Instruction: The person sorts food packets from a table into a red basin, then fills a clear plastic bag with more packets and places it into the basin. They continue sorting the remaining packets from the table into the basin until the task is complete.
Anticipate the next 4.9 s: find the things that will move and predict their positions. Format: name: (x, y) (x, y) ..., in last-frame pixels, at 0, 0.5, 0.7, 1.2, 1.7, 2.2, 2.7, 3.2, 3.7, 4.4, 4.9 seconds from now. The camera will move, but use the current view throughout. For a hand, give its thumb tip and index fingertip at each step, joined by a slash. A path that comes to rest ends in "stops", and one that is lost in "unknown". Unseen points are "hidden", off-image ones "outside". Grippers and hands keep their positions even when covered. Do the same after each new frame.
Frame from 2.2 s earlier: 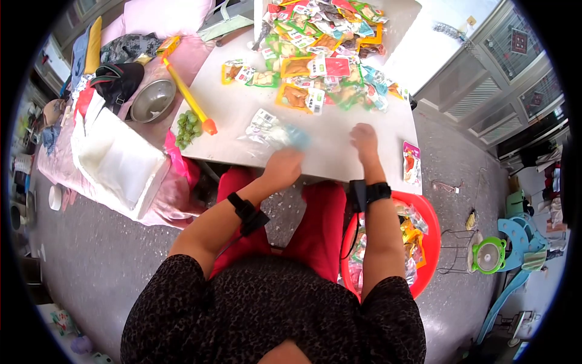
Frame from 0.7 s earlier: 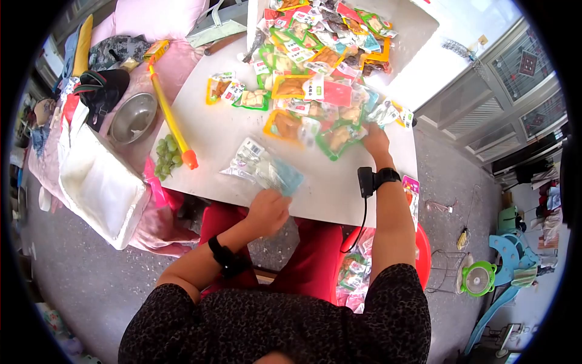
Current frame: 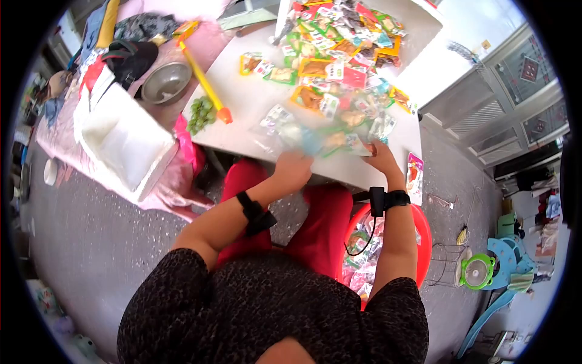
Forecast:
clear plastic bag with blue-white packets: (286, 132) (289, 134) (289, 134) (288, 133) (289, 135) (290, 139) (284, 138) (281, 138) (273, 126) (275, 130) (274, 134)
blue and white snack packet: (380, 127) (380, 133) (380, 130) (392, 145) (336, 191) (322, 175) (303, 157) (289, 142) hidden hidden hidden
second blue and white snack packet: (362, 146) (368, 157) (371, 163) (371, 163) (371, 163) (371, 163) (371, 163) (371, 163) (362, 151) (380, 174) (326, 178)
left hand: (307, 167)/(306, 164) (306, 170)/(307, 166) (306, 170)/(306, 167) (306, 169)/(302, 168) (307, 163)/(304, 163) (312, 171)/(308, 170) (308, 176)/(306, 174) (305, 178)/(305, 173) (292, 159)/(293, 153) (300, 168)/(301, 159) (326, 184)/(332, 177)
right hand: (365, 157)/(371, 148) (374, 146)/(388, 149) (380, 146)/(388, 148) (400, 157)/(400, 156) (355, 194)/(357, 191) (336, 172)/(337, 169) (331, 177)/(332, 170) (311, 165)/(309, 155) (361, 161)/(369, 150) (391, 170)/(390, 172) (343, 175)/(335, 170)

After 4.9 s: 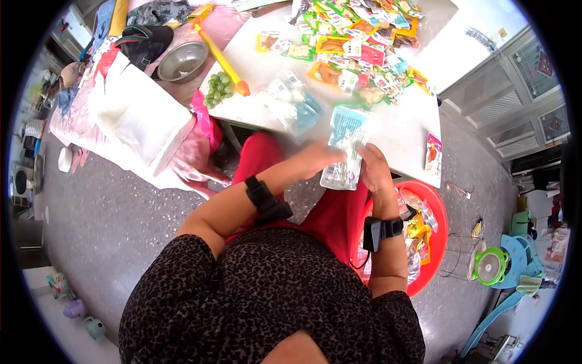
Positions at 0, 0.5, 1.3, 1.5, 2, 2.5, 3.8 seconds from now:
clear plastic bag with blue-white packets: (291, 104) (291, 104) (293, 99) (292, 99) (292, 99) (294, 98) (334, 115)
second blue and white snack packet: (345, 147) (356, 140) (338, 150) (337, 146) (332, 138) (304, 104) hidden
left hand: (345, 155)/(351, 149) (348, 152)/(346, 145) (309, 125)/(306, 123) (309, 124)/(306, 122) (310, 125)/(309, 119) (315, 130)/(317, 122) (299, 125)/(311, 114)
right hand: (362, 147)/(354, 142) (370, 166)/(372, 159) (362, 163)/(359, 156) (358, 159)/(354, 152) (351, 143)/(347, 138) (327, 128)/(325, 120) (344, 144)/(359, 133)

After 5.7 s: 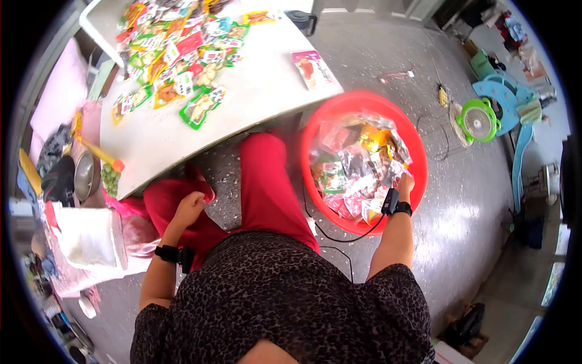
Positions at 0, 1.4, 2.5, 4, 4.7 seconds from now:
clear plastic bag: hidden hidden hidden (142, 205) (171, 150)
left hand: (203, 202)/(203, 198) (92, 332)/(92, 325) (103, 243)/(103, 242) (103, 215)/(114, 183) (163, 154)/(160, 153)
right hand: (402, 171)/(402, 172) (233, 155)/(230, 150) (240, 154)/(237, 149) (175, 171)/(167, 171) (183, 140)/(182, 143)

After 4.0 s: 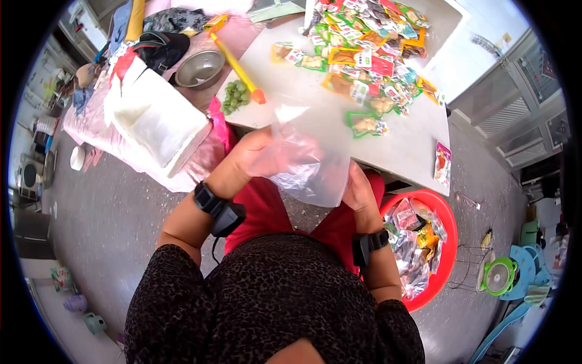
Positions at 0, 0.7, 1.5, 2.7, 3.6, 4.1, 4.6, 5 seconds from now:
clear plastic bag: (305, 162) (332, 136) (323, 124) (315, 123) (311, 118) (310, 116) (314, 114) (319, 120)
green-edged snack packet: (367, 125) (367, 125) (367, 125) (367, 125) (367, 125) (364, 124) (368, 130) (377, 148)
left hand: (274, 137)/(309, 124) (326, 133)/(322, 129) (341, 146)/(335, 140) (338, 147)/(333, 145) (327, 132)/(330, 120) (339, 132)/(340, 127) (340, 135)/(342, 131) (347, 137)/(346, 138)
right hand: (352, 165)/(333, 154) (345, 138)/(342, 139) (343, 136)/(339, 138) (341, 139)/(338, 142) (342, 136)/(342, 136) (376, 123)/(388, 120) (382, 134)/(382, 131) (393, 153)/(390, 148)

